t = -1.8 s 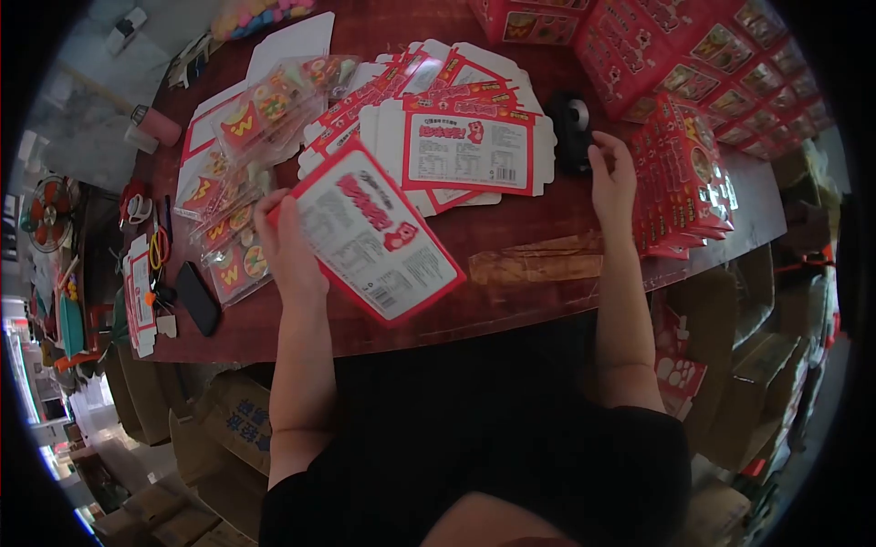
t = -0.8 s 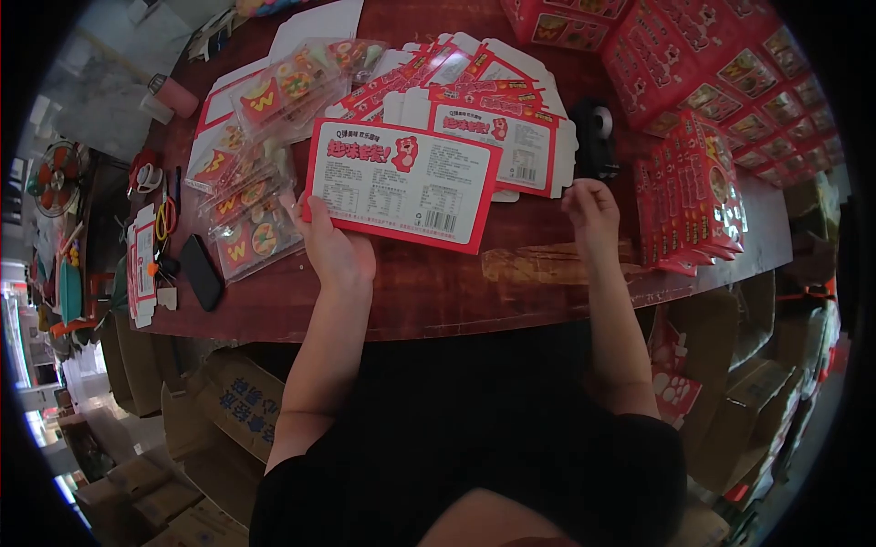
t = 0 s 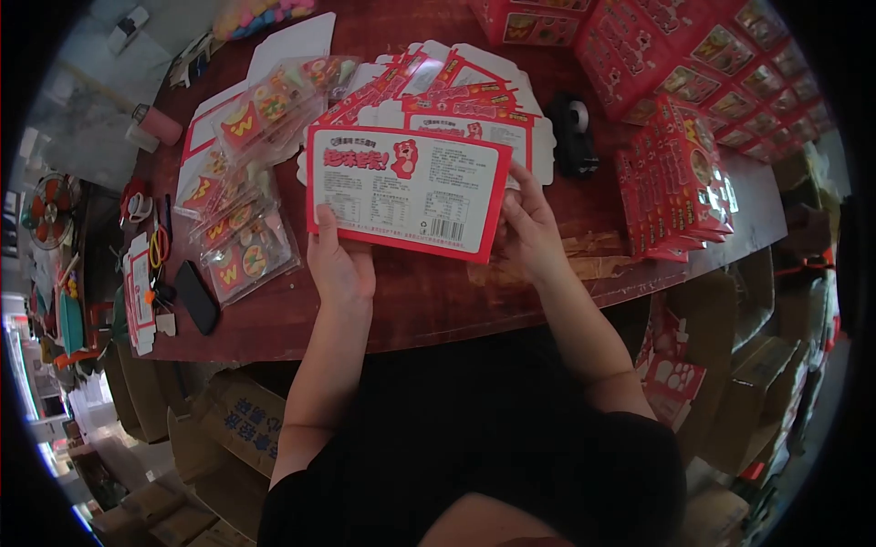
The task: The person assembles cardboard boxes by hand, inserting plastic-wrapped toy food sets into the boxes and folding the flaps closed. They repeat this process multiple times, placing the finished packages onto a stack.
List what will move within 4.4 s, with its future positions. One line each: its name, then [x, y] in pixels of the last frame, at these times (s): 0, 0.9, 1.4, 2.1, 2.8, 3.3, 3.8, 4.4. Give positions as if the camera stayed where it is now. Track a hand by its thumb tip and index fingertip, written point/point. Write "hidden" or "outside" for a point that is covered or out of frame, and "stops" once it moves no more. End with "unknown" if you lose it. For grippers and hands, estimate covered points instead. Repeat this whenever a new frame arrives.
red and white toy box: [407, 191] [701, 149] stops
red and white toy box: [479, 130] [479, 130] [463, 158] [354, 319] [192, 350] [218, 337] [279, 310] [313, 297]
plastic-wrapped toy food set: [250, 257] [250, 257] [250, 257] [250, 257] [250, 262] [281, 286] [337, 139] [378, 157]
left hand: [319, 207]/[326, 194] [344, 215]/[337, 203] [421, 220]/[414, 177] [373, 295]/[379, 268] [179, 364]/[177, 358] [206, 351]/[192, 341] [263, 332]/[242, 304] [284, 312]/[280, 290]
right hand: [507, 195]/[503, 163] [744, 179]/[757, 173] [516, 141]/[516, 132] [411, 275]/[411, 264] [301, 265]/[281, 253] [301, 310]/[270, 281] [331, 170]/[330, 142] [377, 184]/[377, 150]

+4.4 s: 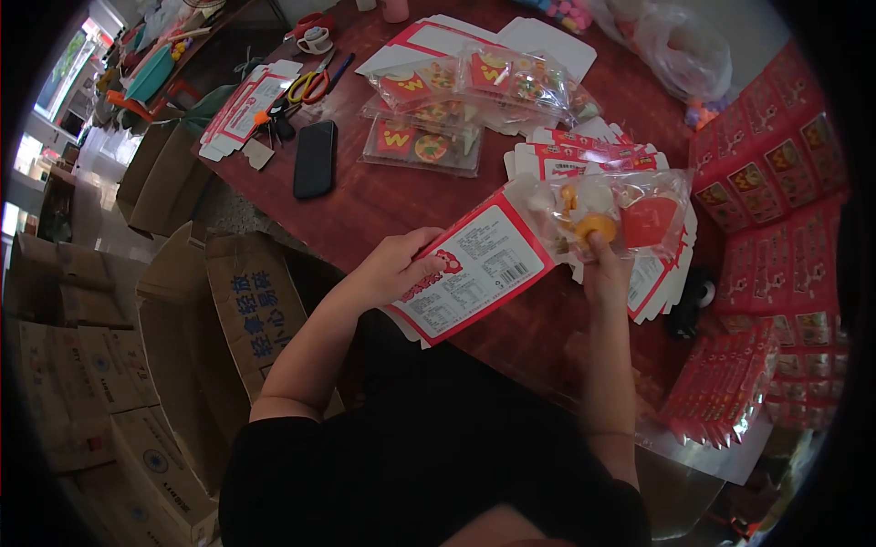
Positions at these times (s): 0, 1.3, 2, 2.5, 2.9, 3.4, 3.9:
red and white toy box: [465, 268] [408, 226] stops
red and white toy box: [647, 278] [594, 263] [579, 300] [519, 307] [503, 235] [482, 236] [528, 254]
plastic-wrapped toy food set: [515, 78] [515, 78] [515, 78] [515, 78] [515, 78] [507, 86] [635, 168]
left hand: [446, 263]/[449, 238] [515, 253]/[519, 234] [529, 299]/[559, 250] [541, 269]/[548, 292] [474, 256]/[463, 223] [458, 245]/[454, 222] [498, 263]/[492, 223]
right hand: [589, 235]/[602, 209] [591, 302]/[614, 260] [619, 294]/[626, 283] [571, 295]/[574, 285] [518, 161]/[525, 163] [513, 111]/[513, 82] [637, 182]/[647, 164]

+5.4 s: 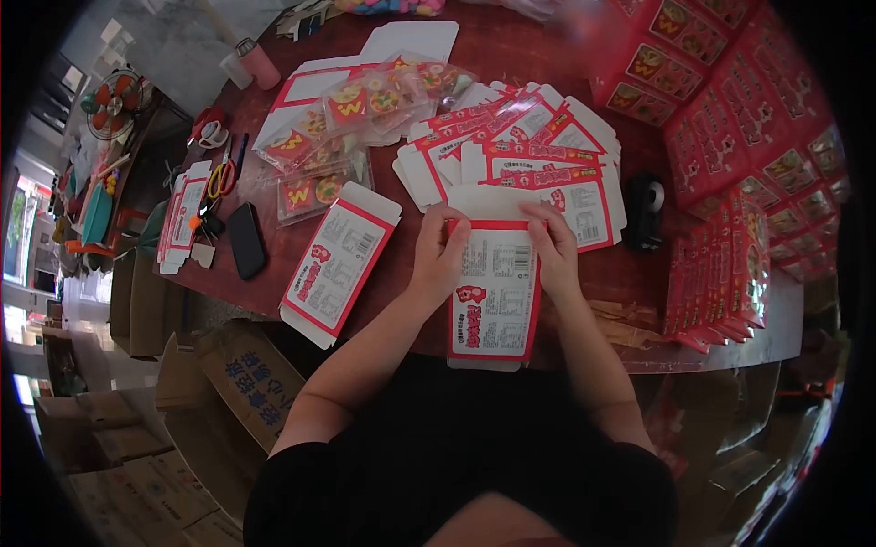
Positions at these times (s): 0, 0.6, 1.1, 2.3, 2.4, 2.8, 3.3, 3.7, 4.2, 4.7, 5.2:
red and white toy box: [493, 287] [496, 295] [486, 292] [492, 310] [495, 312] [497, 313] [499, 320] [464, 295] [466, 292] [471, 291] [459, 310]
left hand: [468, 232]/[457, 217] [485, 224]/[481, 214] [455, 231]/[455, 219] [478, 272]/[466, 235] [473, 263]/[459, 234] [482, 256]/[466, 231] [478, 266]/[481, 267] [429, 219]/[435, 230] [434, 213]/[441, 226] [455, 208]/[458, 219] [497, 228]/[487, 236]
right hand: [531, 220]/[526, 210] [540, 212]/[538, 212] [582, 203]/[547, 198] [521, 256]/[526, 235] [529, 251]/[534, 238] [525, 250]/[534, 240] [537, 269]/[534, 261] [667, 232]/[667, 228] [663, 233]/[663, 233] [616, 249]/[613, 245] [519, 267]/[503, 206]

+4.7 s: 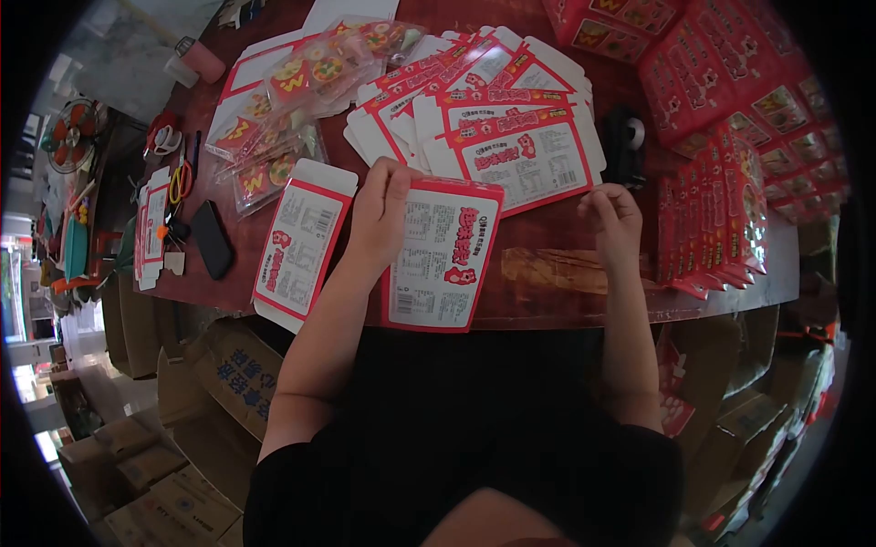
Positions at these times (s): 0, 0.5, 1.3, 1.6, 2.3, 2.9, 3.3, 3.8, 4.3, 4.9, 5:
red and white toy box: [302, 246] [302, 246] [302, 246] [302, 246] [302, 246] [302, 246] [302, 246] [309, 250] [391, 309] [381, 322] [385, 311]
red and white toy box: [439, 256] [427, 279] [436, 164] [426, 156] [449, 164] [454, 158] [599, 150] [757, 199] hidden hidden hidden
left hand: [403, 169]/[412, 181] [454, 184]/[445, 195] [347, 160]/[345, 141] [333, 167]/[344, 156] [354, 171]/[369, 162] [364, 175]/[368, 156] [494, 258]/[501, 208] [307, 236]/[291, 213] [436, 263]/[382, 158] [431, 219]/[418, 176] [425, 214]/[415, 180]
right hand: [596, 194]/[593, 190] [483, 226]/[456, 159] [644, 171]/[643, 170] [647, 174]/[649, 173] [553, 191]/[569, 138] [583, 167]/[583, 141] [655, 213]/[678, 159] [794, 237]/[805, 232] [483, 177]/[519, 117] [421, 173]/[441, 145] [423, 167]/[436, 135]

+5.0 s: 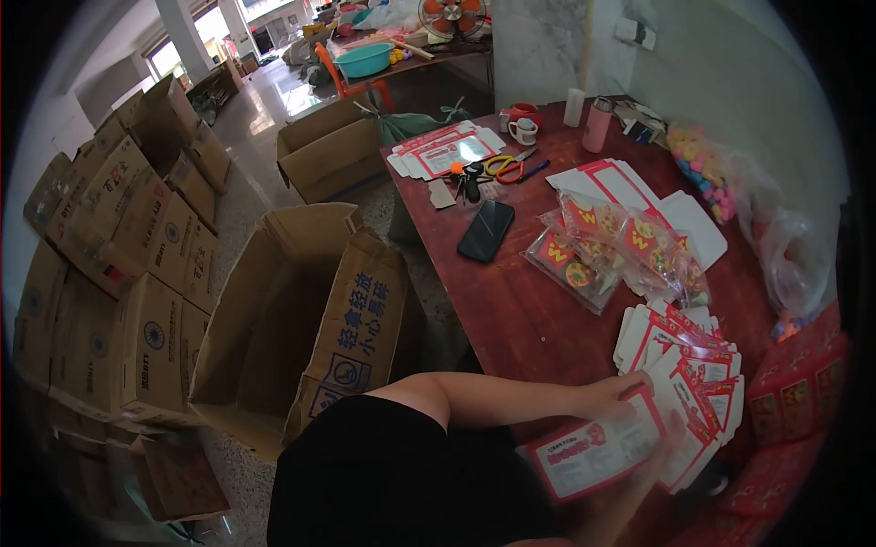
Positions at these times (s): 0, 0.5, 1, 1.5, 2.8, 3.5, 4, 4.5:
red and white toy box: [600, 444] [592, 448] [595, 454] [645, 419] [594, 468] stops
left hand: [635, 417]/[650, 397] [639, 407]/[640, 393] [645, 422]/[654, 414] [645, 342]/[641, 339] [634, 427]/[635, 408] [627, 444]/[626, 423] [619, 435]/[623, 431] [626, 425]/[624, 423]
right hand: [680, 408]/[691, 398] [658, 423]/[673, 411] [672, 410]/[685, 399] [678, 437]/[692, 426] [659, 459]/[672, 450] [651, 457]/[654, 453] [654, 467]/[656, 458] [644, 458]/[641, 452]

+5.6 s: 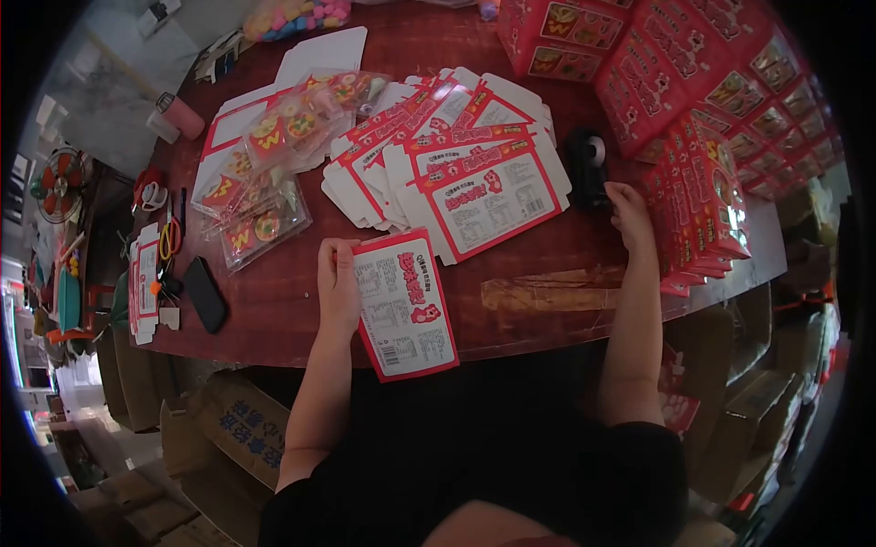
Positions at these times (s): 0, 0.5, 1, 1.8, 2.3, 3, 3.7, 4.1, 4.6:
red and white toy box: [404, 305] [407, 303] [405, 320] [390, 264] [390, 222] [404, 220] [497, 231] [739, 170] [730, 184]
left hand: [342, 242]/[353, 249] [344, 241]/[356, 248] [423, 236]/[420, 244] [327, 227]/[324, 212] [310, 232]/[307, 219] [323, 231]/[320, 216] [474, 300]/[469, 274] [469, 232]/[456, 165] [459, 219]/[446, 203]
right hand: [607, 188]/[605, 187] [615, 194]/[614, 194] [472, 264]/[455, 202] [609, 173]/[614, 162] [620, 184]/[619, 183] [487, 235]/[498, 189] [594, 242]/[542, 177] [774, 233]/[778, 218] [604, 215]/[622, 186]

